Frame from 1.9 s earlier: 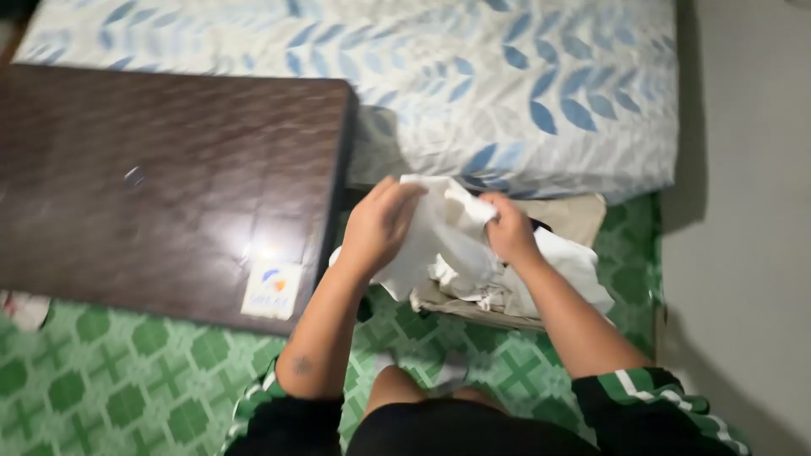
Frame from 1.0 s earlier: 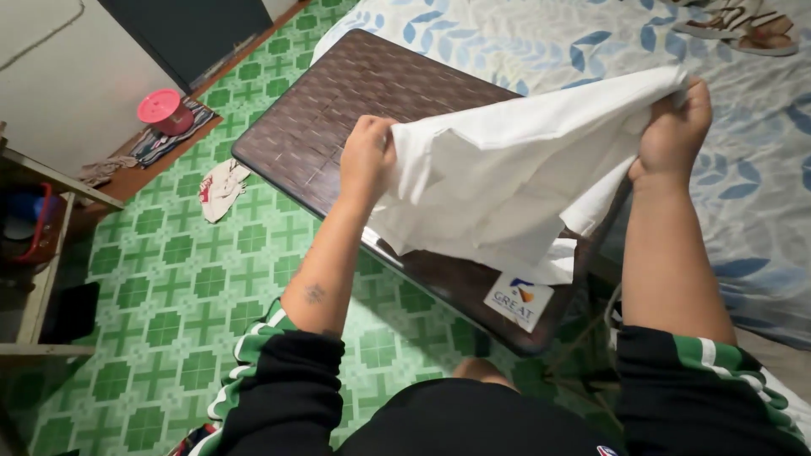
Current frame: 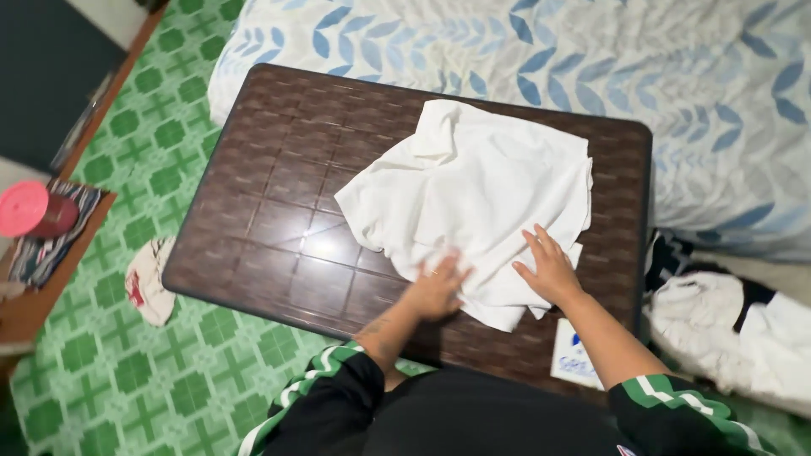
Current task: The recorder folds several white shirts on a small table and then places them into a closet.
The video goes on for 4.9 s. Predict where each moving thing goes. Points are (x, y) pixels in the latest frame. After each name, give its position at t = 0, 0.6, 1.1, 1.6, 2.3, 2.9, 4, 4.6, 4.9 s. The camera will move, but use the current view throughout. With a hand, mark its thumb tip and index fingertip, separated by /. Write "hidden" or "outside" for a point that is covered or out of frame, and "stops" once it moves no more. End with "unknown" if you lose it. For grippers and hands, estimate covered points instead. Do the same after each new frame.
white collared short-sleeve shirt: (479, 203) (469, 187) (468, 200) outside (495, 177) (497, 191) (507, 219) (503, 200) (500, 205)
left hand: (460, 303)/(472, 268) (390, 270)/(395, 243) (369, 231)/(374, 223) outside (413, 240)/(418, 212) (432, 269)/(429, 238) (385, 279)/(387, 281) (389, 226)/(383, 228) (391, 226)/(383, 231)
right hand: (516, 264)/(523, 233) (463, 281)/(469, 266) (513, 274)/(516, 264) outside (554, 274)/(560, 250) (580, 283)/(593, 296) (609, 346)/(602, 333) (600, 280)/(617, 269) (605, 294)/(618, 282)

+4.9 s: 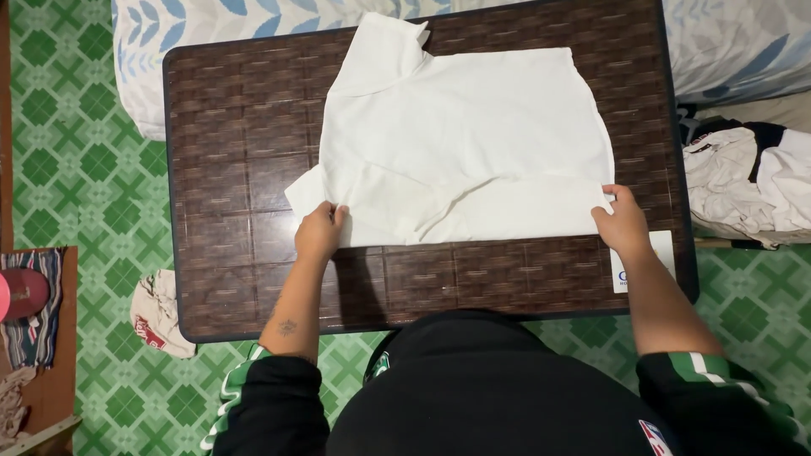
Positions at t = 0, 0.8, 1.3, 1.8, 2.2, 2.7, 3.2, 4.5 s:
white collared short-sleeve shirt: (459, 149) (460, 164) (460, 164) (468, 158) (471, 143) (461, 194) (472, 206) (436, 214)
left hand: (342, 210)/(336, 216) (409, 226)/(399, 196) (458, 145)/(450, 116) (363, 88)/(339, 83) (344, 69)/(329, 60) (374, 205)/(367, 197) (457, 244)/(453, 202) (454, 261)/(465, 225)
right hand: (595, 211)/(605, 191) (516, 221)/(521, 192) (456, 153)/(459, 121) (552, 87)/(559, 60) (567, 82)/(574, 71) (586, 195)/(585, 178) (534, 188)/(551, 163) (517, 209)/(536, 201)

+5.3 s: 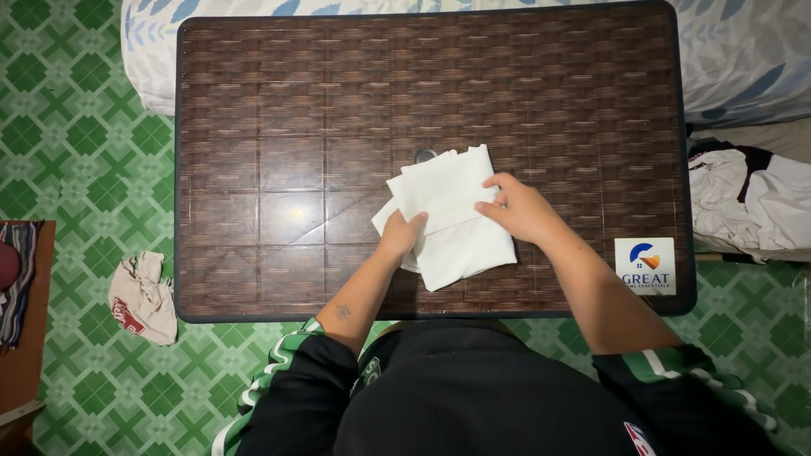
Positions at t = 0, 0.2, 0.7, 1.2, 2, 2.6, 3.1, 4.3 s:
white collared short-sleeve shirt: (450, 218) (450, 212) (440, 227) (469, 110) (462, 175) (467, 163) (469, 155) (290, 149)
left hand: (430, 214)/(415, 211) (429, 200)/(425, 202) (445, 164)/(477, 139) (437, 164)/(440, 158) (414, 172)/(411, 177) (450, 126)/(449, 130) (451, 164)/(444, 129) (323, 197)/(299, 175)
right hand: (479, 211)/(487, 190) (490, 227)/(503, 214) (469, 216)/(466, 192) (510, 177)/(503, 167) (502, 185)/(515, 170) (502, 127)/(508, 135) (489, 151)/(510, 111) (328, 191)/(331, 156)

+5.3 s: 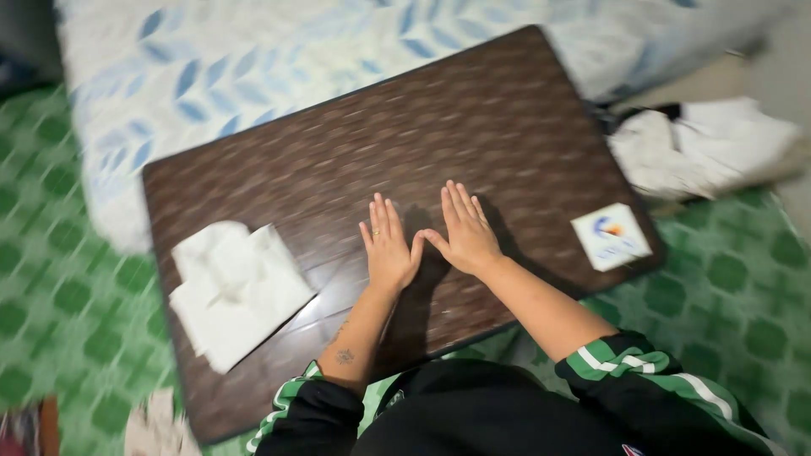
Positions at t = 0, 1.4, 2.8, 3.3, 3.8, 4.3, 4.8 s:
larger white short-sleeve shirt: (732, 142) (732, 142) (793, 110) (660, 107) (697, 129) (605, 176) (509, 171)
left hand: (422, 235)/(389, 202) (806, 129)/(798, 82) outside/(779, 90) (685, 84)/(669, 34) (630, 158)/(602, 143) (458, 212)/(462, 205) (449, 228)/(419, 201)
right hand: (425, 234)/(445, 192) outside outside (802, 85)/(803, 73) outside (727, 26)/(696, 22) (553, 209)/(545, 176)

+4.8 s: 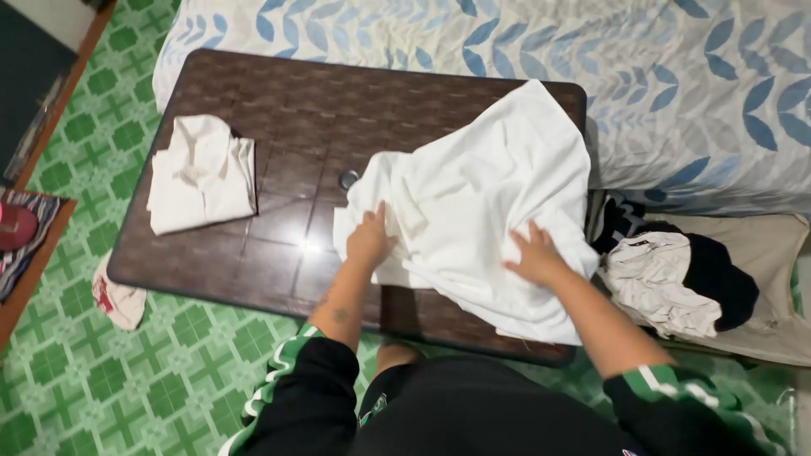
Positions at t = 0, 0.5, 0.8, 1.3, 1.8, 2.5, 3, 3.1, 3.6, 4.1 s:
larger white short-sleeve shirt: (482, 215) (482, 243) (470, 220) (510, 158) (508, 141) (491, 160) (479, 180) (483, 188) (486, 4) (462, 149)
left hand: (395, 240)/(381, 206) (367, 231)/(370, 231) (330, 77)/(341, 74) (432, 231)/(432, 192) (418, 161)/(412, 160) (446, 299)/(440, 253) (386, 285)/(384, 261) (373, 265)/(376, 252) (233, 2)/outside (356, 271)/(366, 251)
right hand: (503, 267)/(512, 234) (516, 199)/(525, 191) (572, 141)/(567, 145) (482, 232)/(499, 198) (555, 221)/(557, 215) (520, 251)/(527, 212) (544, 296)/(543, 288) (569, 293)/(559, 283) outside (563, 269)/(569, 239)

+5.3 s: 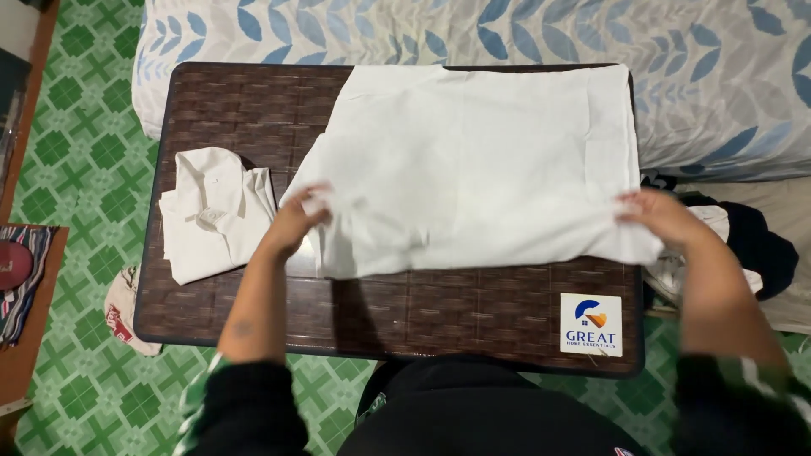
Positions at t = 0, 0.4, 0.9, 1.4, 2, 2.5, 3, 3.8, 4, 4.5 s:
larger white short-sleeve shirt: (469, 171) (474, 160) (477, 177) (489, 182) (476, 182) (477, 184) (485, 168) (480, 210) (491, 213) (487, 199)
left hand: (327, 214)/(330, 190) (329, 237)/(318, 235) (329, 235)/(319, 238) (361, 177)/(366, 157) (357, 264)/(359, 258) (369, 241)/(372, 229) (379, 183)/(369, 153) (374, 178)/(357, 151) (373, 128)/(350, 121) (365, 90)/(356, 76)
right hand: (619, 221)/(617, 201) (602, 218)/(613, 215) (608, 218)/(641, 193) (416, 229)/(398, 216) (448, 265)/(441, 259) (585, 241)/(581, 230) (593, 213)/(604, 184) (597, 188)/(609, 156) (614, 150)/(614, 120) (631, 141)/(635, 140)

